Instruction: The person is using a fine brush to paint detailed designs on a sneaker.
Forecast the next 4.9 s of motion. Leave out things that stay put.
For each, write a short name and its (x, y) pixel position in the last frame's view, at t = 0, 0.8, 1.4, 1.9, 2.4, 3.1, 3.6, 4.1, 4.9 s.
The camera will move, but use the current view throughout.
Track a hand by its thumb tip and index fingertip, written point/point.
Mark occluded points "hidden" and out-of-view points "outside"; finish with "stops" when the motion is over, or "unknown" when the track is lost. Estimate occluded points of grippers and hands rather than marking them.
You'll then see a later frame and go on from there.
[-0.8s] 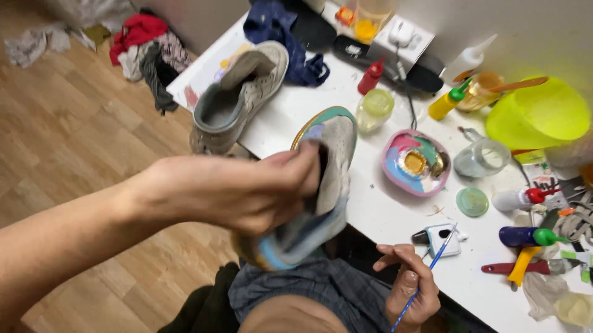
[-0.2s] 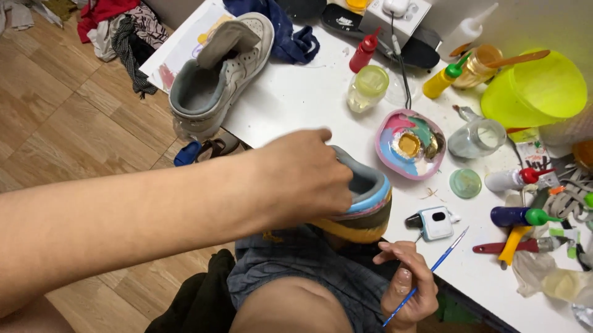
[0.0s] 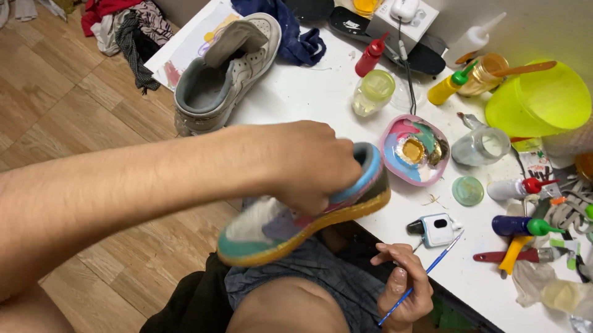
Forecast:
multicolored painted sneaker: (304, 213) (323, 172) (333, 170) (336, 167) (333, 167) (332, 166) (330, 165) (328, 165) (324, 162)
fine blue paintbrush: (422, 277) (409, 263) (404, 268) (409, 270) (388, 254) (390, 252) (402, 262) (388, 241) (358, 207)
left hand: (314, 200)/(321, 185) (346, 128)/(330, 140) (334, 141)/(332, 135) (339, 141)/(325, 133) (330, 145)/(333, 141) (336, 144)/(336, 129) (329, 152)/(348, 136) (330, 150)/(332, 144) (338, 139)/(344, 137)
right hand: (400, 268)/(394, 251) (384, 262)/(378, 248) (381, 261)/(373, 248) (386, 262)/(379, 249) (357, 247)/(352, 237) (358, 243)/(352, 235) (372, 254)/(369, 246) (360, 227)/(359, 214) (336, 199)/(332, 184)

